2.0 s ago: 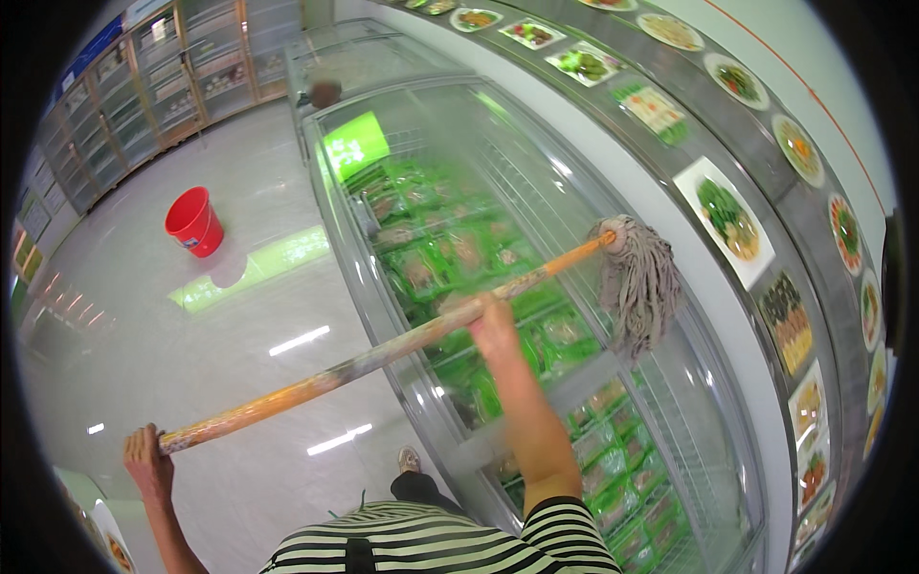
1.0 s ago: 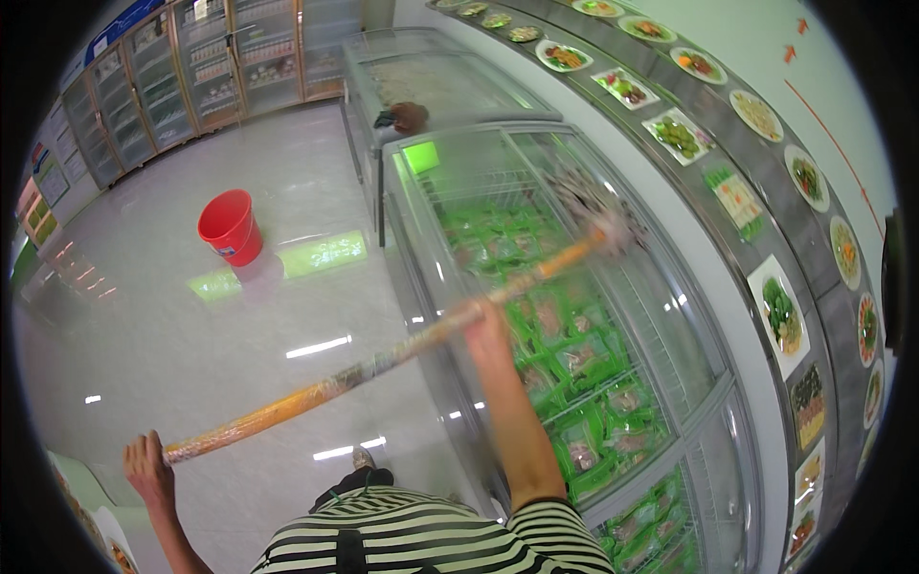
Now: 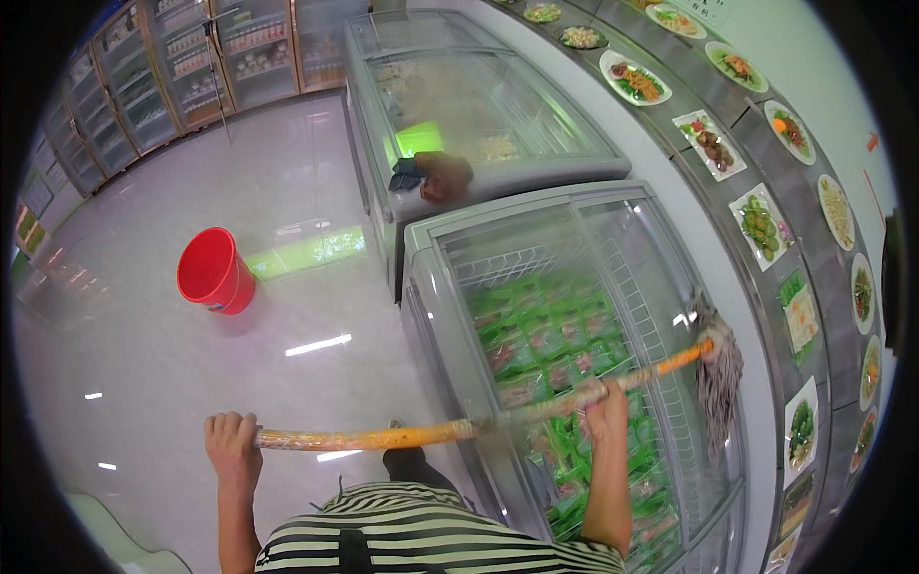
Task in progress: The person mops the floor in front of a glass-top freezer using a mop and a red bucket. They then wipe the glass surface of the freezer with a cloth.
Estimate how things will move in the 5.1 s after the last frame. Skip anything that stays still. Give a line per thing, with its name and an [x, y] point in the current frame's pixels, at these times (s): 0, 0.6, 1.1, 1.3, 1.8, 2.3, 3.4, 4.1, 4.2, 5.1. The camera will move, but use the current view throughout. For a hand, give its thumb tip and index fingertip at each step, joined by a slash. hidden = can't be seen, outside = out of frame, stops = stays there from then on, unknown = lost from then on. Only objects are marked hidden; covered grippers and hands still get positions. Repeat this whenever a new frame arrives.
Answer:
string mop with orange handle: [510, 418] [401, 283] [370, 307] [384, 336] [468, 453] [460, 500] [272, 334] [311, 241] [317, 216] [294, 120]
left hand: [252, 429]/[250, 423] [147, 387]/[145, 375] [91, 300]/[93, 288] [87, 255]/[88, 242] [218, 233]/[220, 225] [302, 290]/[333, 277] [81, 261]/[81, 246] [145, 276]/[141, 263] [147, 258]/[144, 246] [150, 213]/[152, 201]
right hand: [605, 378]/[603, 371] [458, 248]/[460, 251] [355, 302]/[368, 300] [353, 329]/[366, 321] [521, 477]/[525, 468] [504, 534]/[506, 527] [296, 323]/[286, 307] [377, 219]/[369, 214] [375, 192]/[367, 189] [322, 100]/[319, 104]

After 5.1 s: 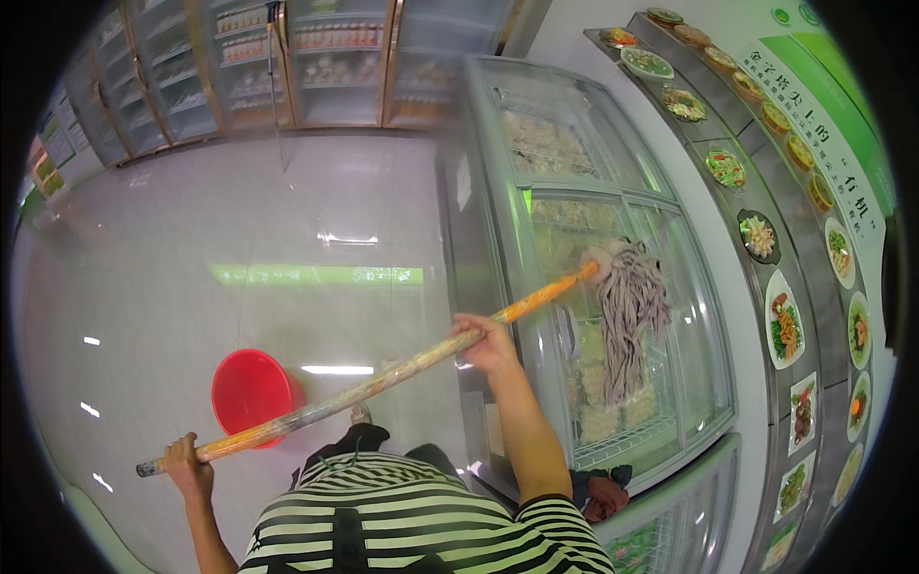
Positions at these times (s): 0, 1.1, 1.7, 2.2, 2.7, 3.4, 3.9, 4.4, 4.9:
string mop with orange handle: [424, 360] [426, 354] [575, 309] [587, 212] [532, 182] [579, 268] [553, 255] [469, 163] [397, 132]
left hand: [194, 452]/[190, 437] [150, 321]/[151, 306] [404, 232]/[419, 221] [410, 190]/[423, 174] [250, 120]/[258, 110] [442, 142]/[445, 135] [408, 169]/[411, 160] [279, 131]/[280, 123] [210, 129]/[211, 122]
right hand: [470, 316]/[462, 315] [465, 332]/[458, 319] [648, 343]/[646, 344] [626, 223]/[625, 223] [561, 178]/[560, 183] [628, 333]/[630, 337] [618, 308]/[618, 308] [515, 176]/[520, 180] [420, 118]/[427, 125]

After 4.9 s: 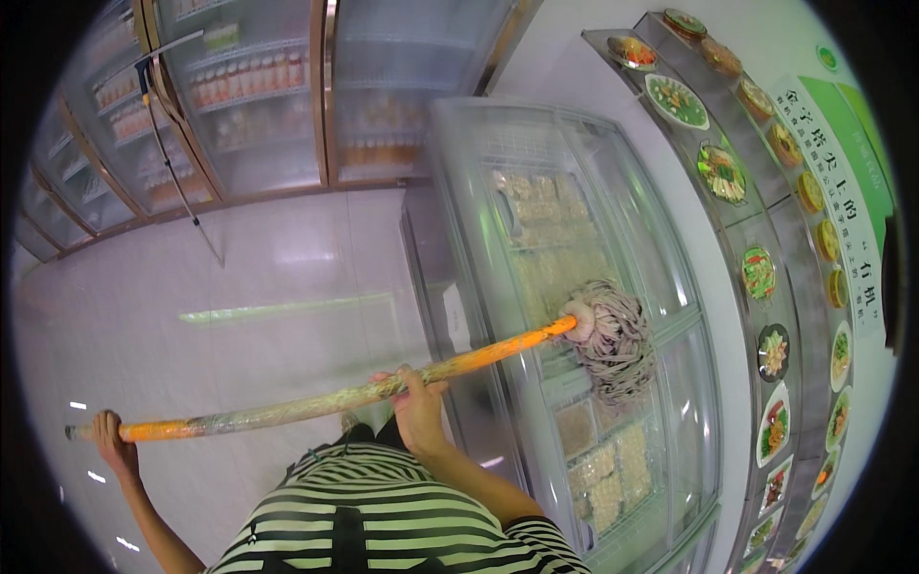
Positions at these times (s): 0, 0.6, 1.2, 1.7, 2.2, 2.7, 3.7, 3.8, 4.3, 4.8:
string mop with orange handle: [373, 392] [389, 180] [286, 199] [265, 252] [364, 257] [506, 207] [458, 133] [438, 142] [384, 171] [255, 172]
left hand: [120, 426]/[114, 423] [184, 296]/[186, 288] [88, 308]/[85, 308] [81, 237]/[80, 232] [202, 182]/[202, 177] [332, 149]/[336, 141] [312, 162]/[314, 153] [288, 181]/[290, 171] [224, 243]/[224, 226] [102, 269]/[100, 255]
right hand: [405, 370]/[416, 367] [446, 159]/[446, 159] [300, 171]/[316, 176] [278, 219]/[291, 233] [423, 278]/[427, 280] [582, 248]/[587, 252] [525, 129]/[528, 129] [512, 133]/[516, 133] [467, 146]/[467, 146] [289, 132]/[298, 121]

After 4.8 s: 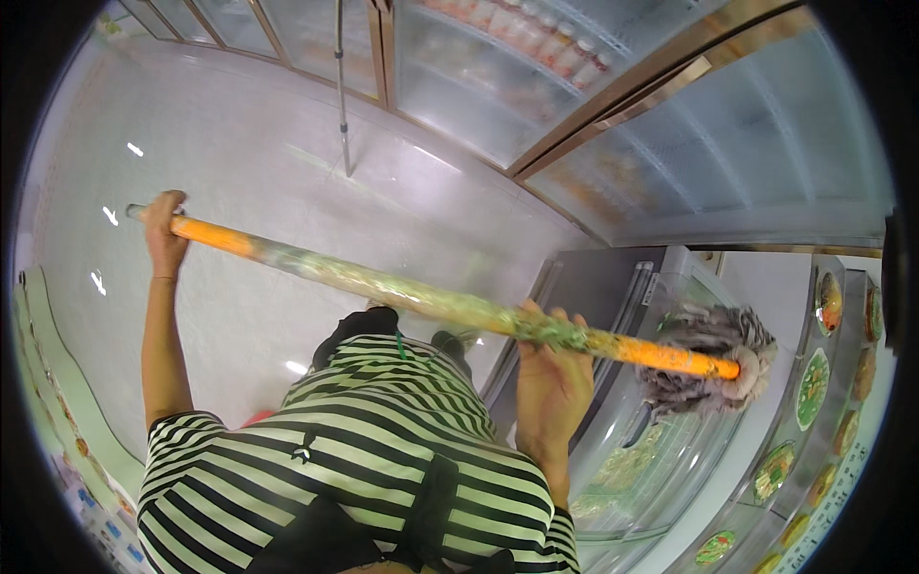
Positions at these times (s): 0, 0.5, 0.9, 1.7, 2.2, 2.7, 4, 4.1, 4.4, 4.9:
string mop with orange handle: [467, 310] [284, 274] [340, 325] [344, 298] [378, 326] [373, 407] [352, 571] [352, 573] outside outside
left hand: [178, 214]/[179, 198] [41, 266]/[37, 258] [253, 343]/[251, 326] [140, 258]/[159, 228] [195, 314]/[231, 294] [238, 362]/[278, 356] [336, 549]/[346, 547] [337, 551]/[346, 549] [343, 562]/[350, 560] outside
right hand: [552, 347]/[571, 315] [387, 260]/[381, 257] [405, 309]/[394, 307] [308, 277]/[309, 273] [363, 297]/[359, 297] [370, 389]/[365, 387] [337, 561]/[341, 548] [338, 561]/[341, 549] outside/[346, 571] outside

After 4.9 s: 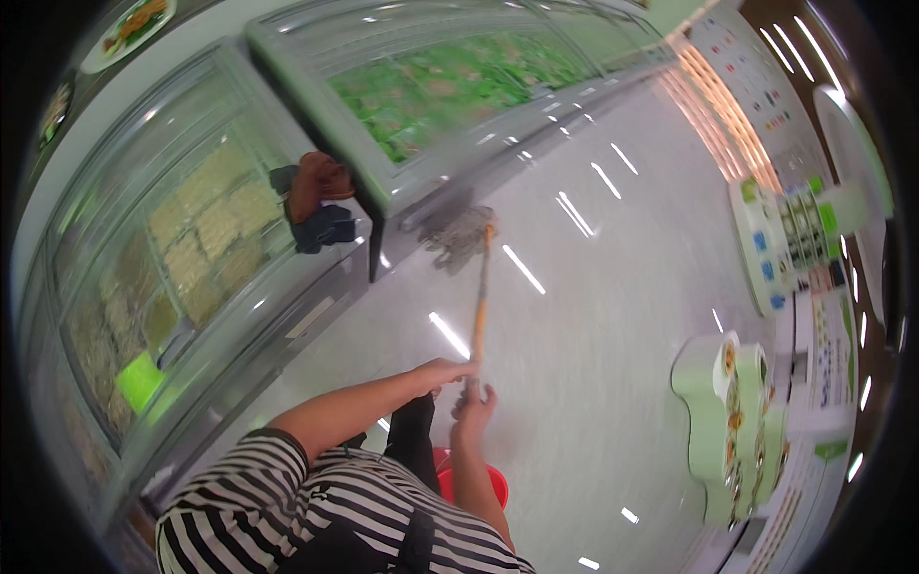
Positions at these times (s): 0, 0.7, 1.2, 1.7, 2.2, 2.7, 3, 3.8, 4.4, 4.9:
string mop with orange handle: [481, 309] [537, 285] [586, 221] [610, 178] [629, 158] [642, 139] [652, 130] [669, 124] [677, 118] [683, 113]
bunch of brown and dark blue cloths: [316, 199] [302, 201] [271, 201] [551, 104] [603, 107] [608, 104] [642, 95] [674, 115] [683, 128] [687, 125]
left hand: [472, 372]/[462, 380] [305, 202]/[287, 169] [273, 183]/[262, 162] [557, 94]/[545, 77] [615, 102]/[603, 86] [619, 98]/[605, 85] [650, 93]/[642, 83] [678, 110]/[672, 106] [688, 125]/[688, 127] [690, 120]/[691, 123]
right hand: [472, 384]/[484, 384] [514, 338]/[516, 342] [575, 248]/[577, 253] [597, 195]/[599, 201] [617, 167]/[618, 172] [634, 149]/[635, 152] [646, 141]/[646, 142] [672, 141]/[673, 142] [688, 142]/[686, 142] [692, 133]/[692, 133]

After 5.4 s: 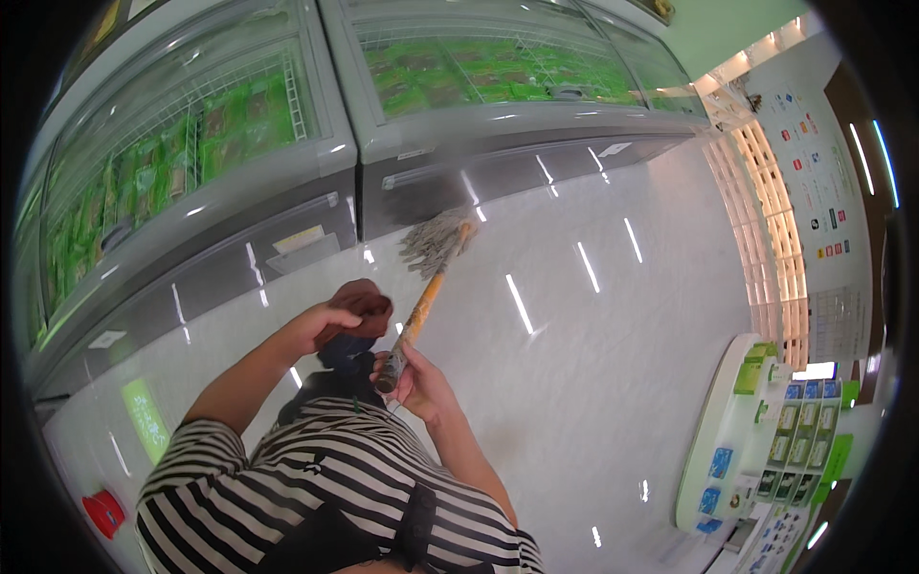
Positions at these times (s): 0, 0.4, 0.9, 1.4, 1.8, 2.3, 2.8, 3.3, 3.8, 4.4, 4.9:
string mop with orange handle: [432, 290] [388, 258] [398, 246] [419, 224] [427, 244] [335, 273] [274, 306] [378, 256] [563, 191] [632, 174] [668, 167]
bunch of brown and dark blue cloths: [356, 321] [287, 314] [304, 307] [362, 238] [381, 230] [229, 361] [163, 410] [267, 314] [539, 197] [623, 173] [670, 166]
left hand: [357, 324]/[376, 300] [294, 341]/[286, 281] [313, 315]/[303, 291] [363, 240]/[345, 229] [389, 268]/[378, 236] [218, 387]/[199, 369] [147, 430]/[135, 415] [255, 323]/[245, 310] [537, 205]/[539, 192] [620, 181]/[625, 173] [668, 173]/[672, 166]
right hand: [404, 341]/[383, 351] [335, 296]/[325, 309] [351, 264]/[349, 276] [413, 222]/[414, 229] [424, 243]/[433, 249] [301, 293]/[305, 295] [232, 326]/[237, 330] [336, 265]/[341, 270] [537, 197]/[522, 200] [598, 177]/[595, 177] [645, 170]/[643, 171]

